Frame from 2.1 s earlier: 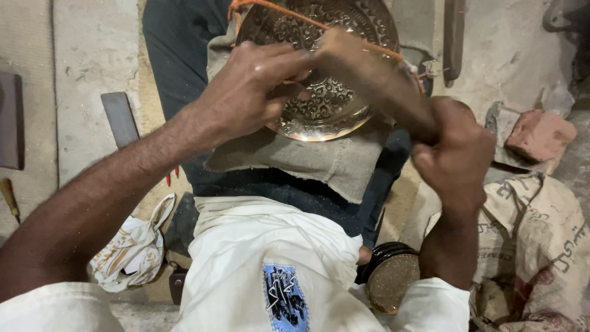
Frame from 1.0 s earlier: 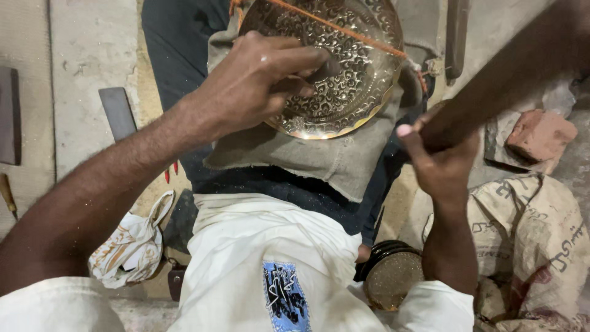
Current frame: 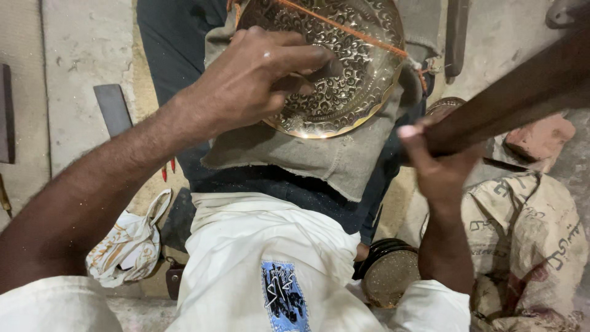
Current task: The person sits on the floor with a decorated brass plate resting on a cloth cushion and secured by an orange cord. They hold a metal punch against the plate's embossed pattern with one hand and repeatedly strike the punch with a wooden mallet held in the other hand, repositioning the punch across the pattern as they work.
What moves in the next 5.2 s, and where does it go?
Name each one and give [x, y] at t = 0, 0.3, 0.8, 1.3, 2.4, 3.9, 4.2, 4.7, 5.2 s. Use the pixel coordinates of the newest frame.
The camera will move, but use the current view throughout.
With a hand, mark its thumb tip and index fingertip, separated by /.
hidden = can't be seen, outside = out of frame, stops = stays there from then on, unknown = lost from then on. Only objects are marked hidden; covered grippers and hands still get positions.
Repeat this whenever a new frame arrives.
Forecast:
wooden mallet: [507, 97] [499, 87] [513, 110] [435, 75] [312, 8] [348, 18] [344, 38] stops
metal punch: [326, 68] [328, 68] [329, 69] [289, 43] [272, 57] [265, 50] [260, 57] stops
left hand: [314, 84]/[329, 63] [312, 81]/[331, 64] [309, 85]/[330, 64] [287, 50]/[304, 47] [289, 68]/[284, 50] [261, 62]/[274, 41] [266, 61]/[277, 45] [256, 56]/[273, 51] [272, 56]/[278, 51]
right hand: [406, 127]/[427, 120] [406, 142]/[414, 128] [405, 135]/[427, 135] [393, 137]/[439, 109] [393, 67]/[399, 2] [403, 80]/[394, 40] [397, 64]/[398, 35] [394, 60]/[402, 34] [396, 67]/[400, 31]

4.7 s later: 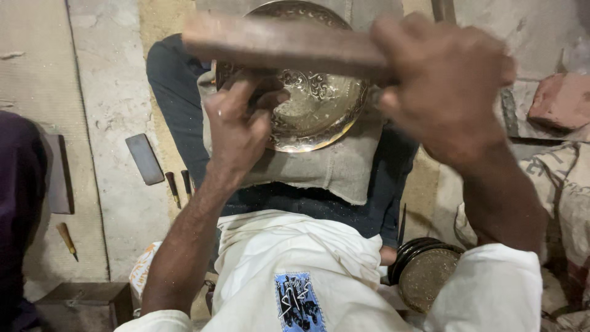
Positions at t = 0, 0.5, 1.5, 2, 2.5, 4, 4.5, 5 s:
wooden mallet: [336, 53] [338, 53] [333, 62] [333, 66] [351, 55] [405, 54] [355, 92] [403, 94]
metal punch: [265, 85] [266, 86] [267, 89] [268, 89] [276, 77] [282, 81] [276, 90] [288, 82]
left hand: [263, 87]/[277, 79] [277, 84]/[281, 79] [268, 90]/[280, 79] [267, 91]/[278, 81] [272, 91]/[278, 76] [274, 99]/[286, 77] [276, 101]/[288, 82] [290, 95]/[298, 77]
right hand: [390, 65]/[392, 40] [393, 70]/[389, 38] [395, 72]/[394, 52] [388, 77]/[391, 52] [383, 84]/[393, 60] [383, 108]/[392, 91] [404, 120]/[417, 98] [411, 134]/[441, 102]

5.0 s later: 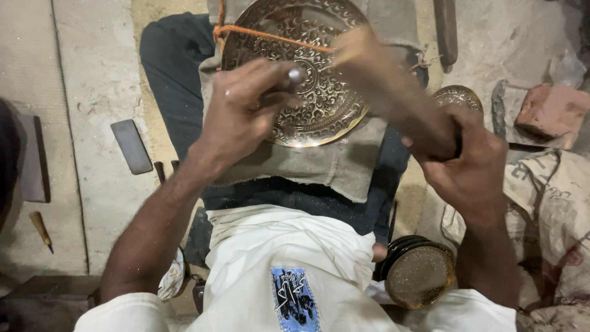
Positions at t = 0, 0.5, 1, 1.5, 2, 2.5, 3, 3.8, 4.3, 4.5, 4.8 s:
wooden mallet: [401, 97] [463, 70] [400, 73] [414, 68] [446, 37] [425, 53] [426, 66] [427, 79] [429, 85] [424, 85] [414, 93]
metal punch: [291, 78] [309, 77] [315, 74] [313, 70] [311, 70] [313, 71] [307, 79] [311, 75] [306, 79] [305, 79] [310, 78]
left hand: [292, 91]/[301, 73] [303, 97]/[313, 72] [307, 95]/[319, 75] [308, 85]/[319, 62] [308, 83]/[314, 63] [310, 86]/[316, 70] [307, 86]/[320, 70] [303, 88]/[317, 75] [309, 93]/[318, 74] [310, 93]/[320, 74] [315, 95]/[323, 72]
right hand: [406, 136]/[436, 107] [427, 121]/[442, 71] [439, 123]/[446, 95] [446, 99]/[462, 59] [457, 73]/[478, 53] [476, 76]/[485, 47] [475, 85]/[478, 53] [476, 102]/[476, 73] [476, 101]/[467, 70] [476, 101]/[464, 73] [461, 104]/[464, 78]

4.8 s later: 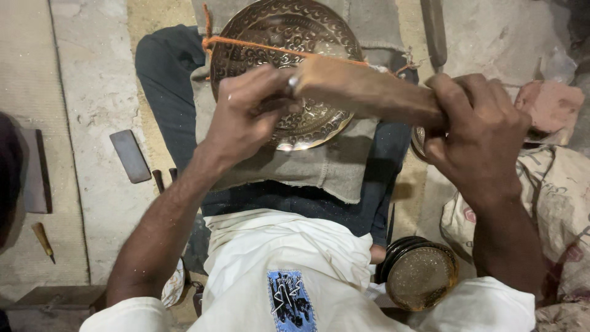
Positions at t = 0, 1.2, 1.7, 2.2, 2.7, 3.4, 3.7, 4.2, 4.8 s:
wooden mallet: [392, 97] [502, 57] [472, 65] [394, 101] [387, 101] [411, 50] [403, 55] [380, 59] [346, 73]
metal punch: [290, 86] [310, 84] [308, 85] [304, 91] [267, 70] [216, 78] [251, 83] [314, 82] [304, 91]
left hand: [296, 102]/[302, 80] [301, 103]/[314, 78] [298, 103]/[313, 76] [300, 99]/[314, 77] [278, 86]/[285, 70] [241, 101]/[227, 72] [274, 107]/[270, 75] [300, 98]/[316, 76] [297, 96]/[319, 82]
right hand: [437, 105]/[437, 80] [433, 106]/[433, 95] [436, 120]/[445, 106] [442, 127]/[444, 113] [403, 136]/[410, 124] [364, 112]/[394, 81] [376, 125]/[408, 85] [409, 104]/[416, 61] [411, 112]/[400, 68]

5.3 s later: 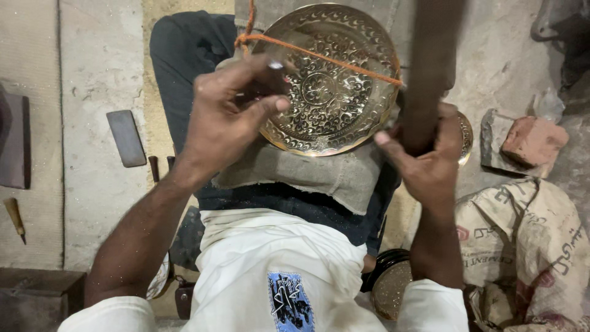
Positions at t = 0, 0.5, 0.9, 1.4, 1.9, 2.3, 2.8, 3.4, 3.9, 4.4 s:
wooden mallet: [431, 74] [388, 62] [390, 53] [422, 44] [405, 46] [423, 44] [346, 31] [337, 23] [357, 56] [335, 61]
metal punch: [273, 76] [196, 44] [230, 49] [226, 16] [301, 57] [295, 54] [290, 56] [291, 54] [281, 66] [278, 66]
large embossed brass plate: [324, 79] [315, 80] [315, 82] [313, 82] [310, 87] stops
orange cord: [323, 58] [323, 58] [323, 58] [318, 36] [321, 62] stops
left hand: [288, 100]/[289, 70] [224, 73]/[209, 39] [244, 75]/[241, 40] [239, 39]/[235, 10] [310, 71]/[313, 44] [293, 69]/[306, 41] [282, 66]/[299, 52] [284, 72]/[295, 54] [287, 76]/[296, 60] [272, 80]/[274, 73]
right hand: [377, 134]/[413, 110] [369, 128]/[403, 104] [379, 119]/[406, 91] [388, 82]/[423, 53] [400, 78]/[417, 37] [401, 67]/[403, 26] [412, 79]/[415, 31] [418, 90]/[425, 62] [403, 82]/[421, 72] [381, 56]/[405, 34]

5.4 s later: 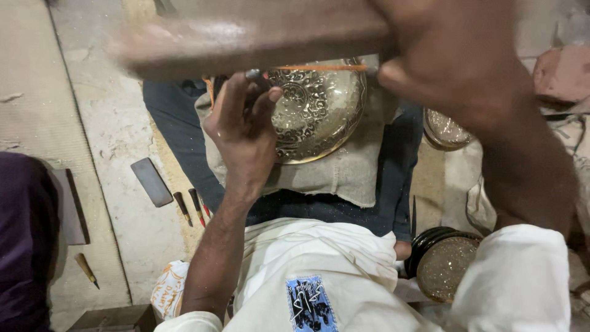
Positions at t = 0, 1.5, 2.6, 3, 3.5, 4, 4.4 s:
wooden mallet: [300, 39] [406, 56] [355, 42] [365, 40] [370, 32] [366, 30] [417, 32]
metal punch: [254, 81] [295, 62] [295, 67] [295, 69] [300, 64] [304, 61] [307, 58]
left hand: [263, 91]/[262, 73] [294, 75]/[301, 45] [308, 76]/[306, 56] [305, 74]/[308, 48] [309, 70]/[311, 50] [309, 74]/[311, 45] [302, 72]/[305, 58]
right hand: [376, 56]/[367, 2] [361, 113]/[373, 88] [427, 77]/[412, 20] [434, 72]/[419, 25] [424, 68]/[428, 32] [445, 66]/[434, 18] [435, 65]/[432, 51]

